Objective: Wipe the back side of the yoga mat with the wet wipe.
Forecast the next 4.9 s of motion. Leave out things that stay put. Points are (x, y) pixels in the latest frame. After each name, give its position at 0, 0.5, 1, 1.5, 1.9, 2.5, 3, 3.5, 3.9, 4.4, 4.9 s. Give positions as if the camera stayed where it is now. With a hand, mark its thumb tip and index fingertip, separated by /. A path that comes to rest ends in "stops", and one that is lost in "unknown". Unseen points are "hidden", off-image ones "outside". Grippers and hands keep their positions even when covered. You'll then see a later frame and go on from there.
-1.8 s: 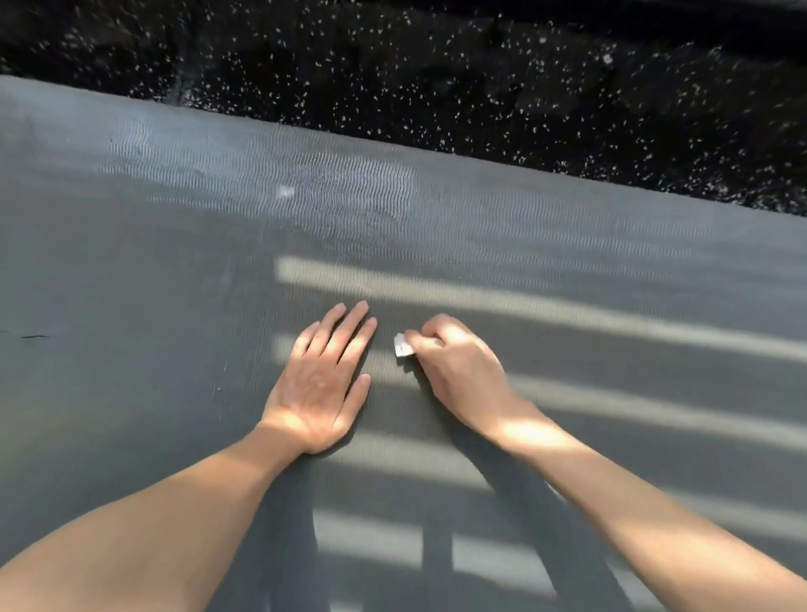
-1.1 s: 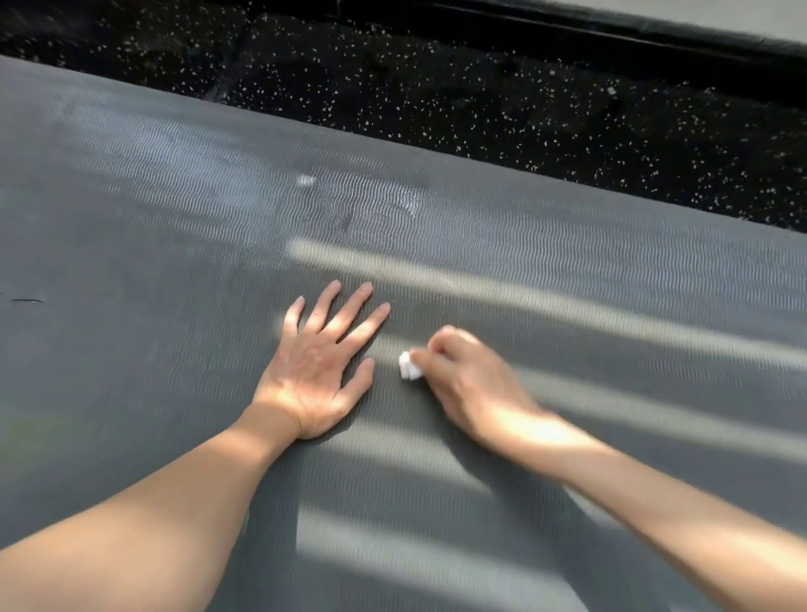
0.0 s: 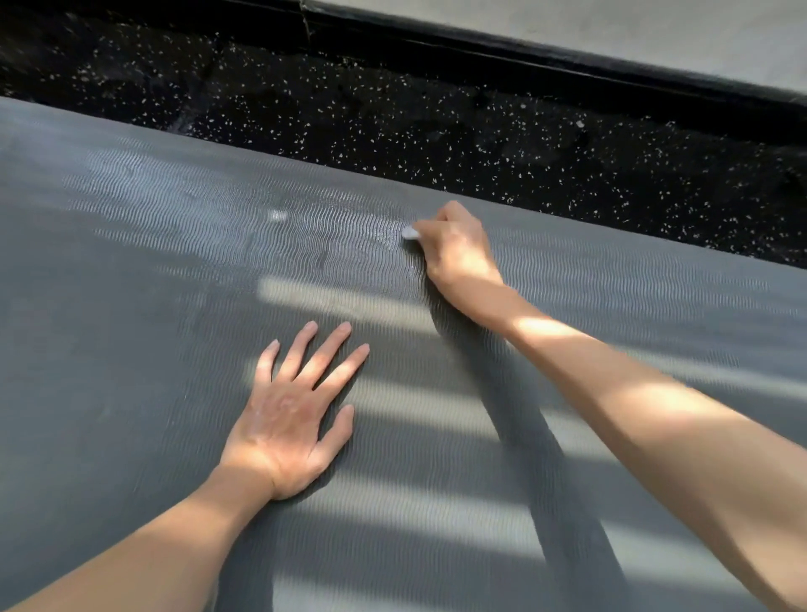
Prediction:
white folded wet wipe: (411, 233) (423, 208) (447, 193) (442, 247) (436, 287) (431, 322) (444, 310) (418, 393) (418, 402) (429, 459) (409, 522)
left hand: (349, 406)/(361, 348) (349, 404)/(361, 346) (349, 402)/(361, 345) (348, 403)/(360, 345) (348, 403)/(360, 345) (349, 404)/(361, 345) (352, 405)/(363, 346) (354, 404)/(362, 342) (351, 408)/(357, 342) (372, 527)/(351, 455) (373, 527)/(352, 455)
right hand: (412, 235)/(420, 242) (428, 218)/(438, 224) (455, 194)/(458, 208) (445, 255)/(451, 255) (452, 287)/(447, 290) (438, 328)/(437, 332) (449, 310)/(454, 316) (422, 395)/(433, 391) (417, 409)/(427, 399) (440, 469)/(446, 467) (424, 521)/(430, 511)

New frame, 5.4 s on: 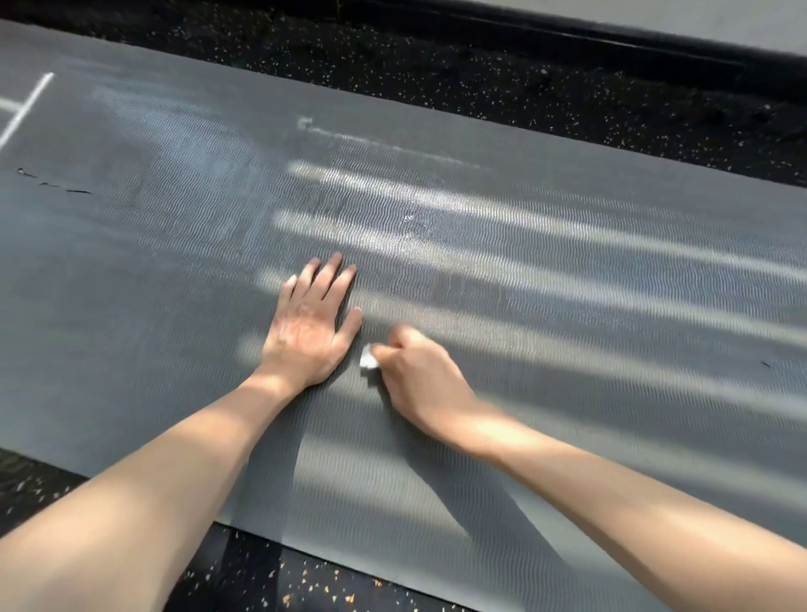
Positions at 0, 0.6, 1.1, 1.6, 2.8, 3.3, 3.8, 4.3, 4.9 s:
white folded wet wipe: (369, 358) (370, 404) (381, 401) (346, 551) (408, 507) (432, 385) (417, 420) (447, 316) (459, 276)
left hand: (358, 308)/(348, 272) (358, 309)/(348, 271) (360, 309)/(348, 270) (359, 308)/(348, 268) (359, 310)/(348, 269) (360, 308)/(349, 269) (359, 308)/(349, 270) (359, 294)/(347, 270) (415, 252)/(407, 224)
right hand: (372, 354)/(378, 364) (381, 403)/(381, 405) (399, 410)/(390, 404) (365, 534)/(345, 546) (415, 513)/(418, 518) (430, 394)/(434, 395) (416, 421)/(430, 421) (451, 317)/(447, 318) (470, 280)/(463, 290)

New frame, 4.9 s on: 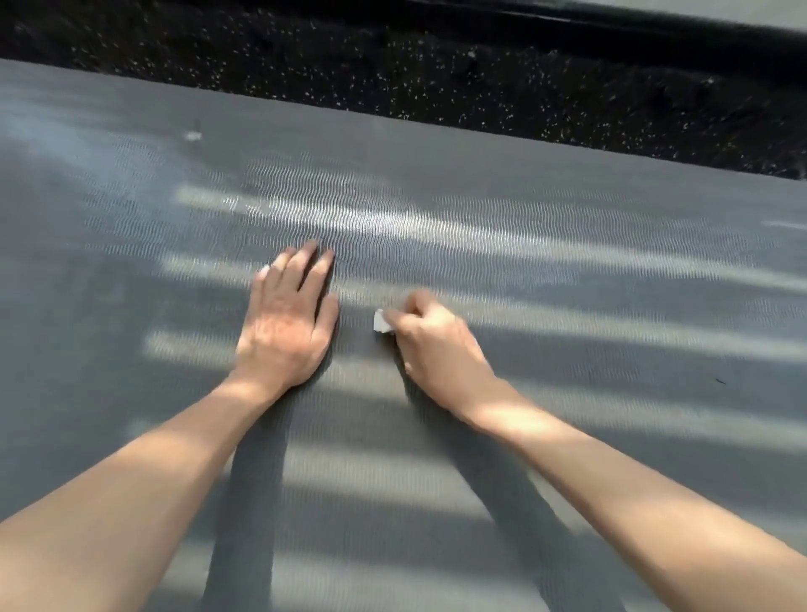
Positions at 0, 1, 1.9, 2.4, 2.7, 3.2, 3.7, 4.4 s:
white folded wet wipe: (382, 322) (389, 215) (393, 144) (428, 129) (433, 129) (429, 144) (426, 143) (412, 204)
right hand: (393, 328)/(391, 335) (387, 221)/(406, 229) (400, 143)/(394, 146) (438, 127)/(431, 131) (448, 126)/(436, 129) (452, 147)/(436, 151) (441, 144)/(429, 144) (431, 208)/(419, 207)

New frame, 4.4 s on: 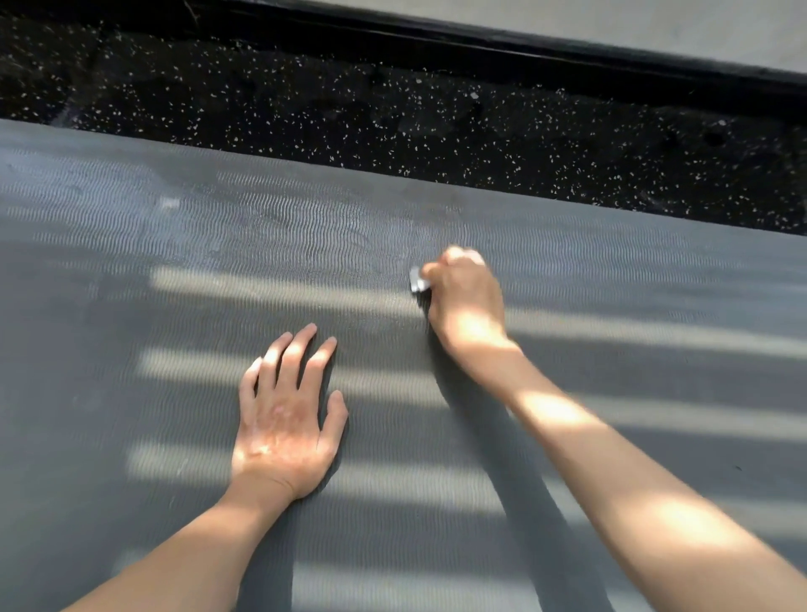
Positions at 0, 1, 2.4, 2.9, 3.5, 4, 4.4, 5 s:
white folded wet wipe: (419, 280) (424, 276) (418, 469) (414, 479) (413, 435) (415, 467) (405, 519) outside
right hand: (439, 285)/(426, 282) (442, 279)/(430, 275) (447, 469)/(428, 463) (442, 480)/(425, 477) (444, 454)/(427, 445) (441, 481)/(425, 477) (427, 524)/(419, 527) outside

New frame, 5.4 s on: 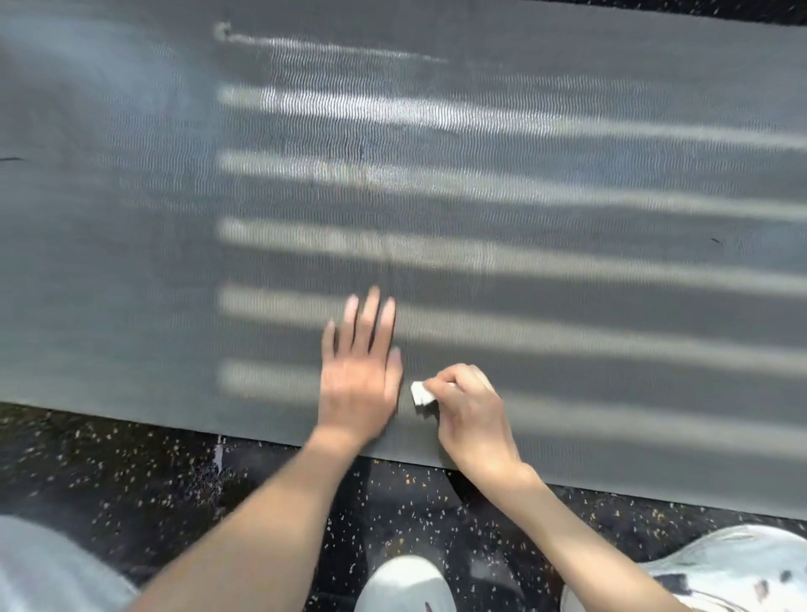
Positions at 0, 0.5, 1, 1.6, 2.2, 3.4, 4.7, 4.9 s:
white folded wet wipe: (422, 394) (422, 413) (447, 402) (456, 448) (470, 309) (474, 231) (473, 172) (471, 56)
left hand: (392, 350)/(384, 306) (390, 368)/(381, 321) (389, 368)/(379, 323) (447, 225)/(439, 181) (448, 224)/(439, 183) stops
right hand: (450, 410)/(429, 397) (448, 425)/(431, 414) (466, 421)/(454, 403) (475, 467)/(459, 449) (497, 319)/(477, 310) (495, 233)/(476, 235) (488, 167)/(478, 182) (492, 52)/(471, 59)

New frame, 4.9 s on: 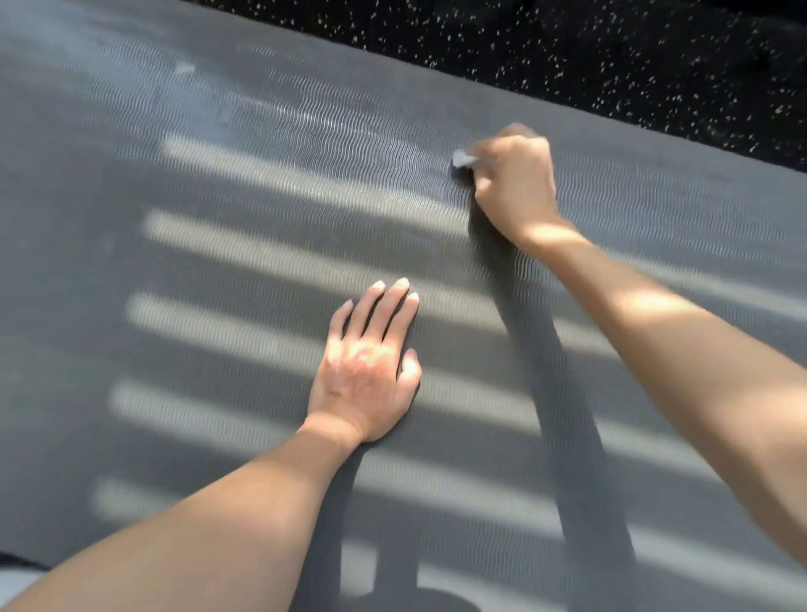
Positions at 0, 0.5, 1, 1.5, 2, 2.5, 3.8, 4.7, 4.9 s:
white folded wet wipe: (463, 159) (486, 114) (489, 123) (479, 157) (505, 152) (518, 156) (500, 301) (482, 462) (488, 389)
left hand: (404, 353)/(404, 300) (405, 356)/(403, 302) (403, 356)/(403, 302) (403, 354)/(404, 298) (401, 355)/(402, 300) (404, 355)/(403, 301) (405, 352)/(402, 298) (479, 324)/(485, 274) (481, 326)/(485, 275)
right hand: (487, 161)/(463, 160) (505, 111)/(490, 116) (510, 125)/(493, 121) (499, 160)/(482, 159) (525, 160)/(519, 164) (531, 154)/(526, 161) (504, 292)/(508, 297) (489, 474)/(491, 469) (506, 398)/(496, 392)

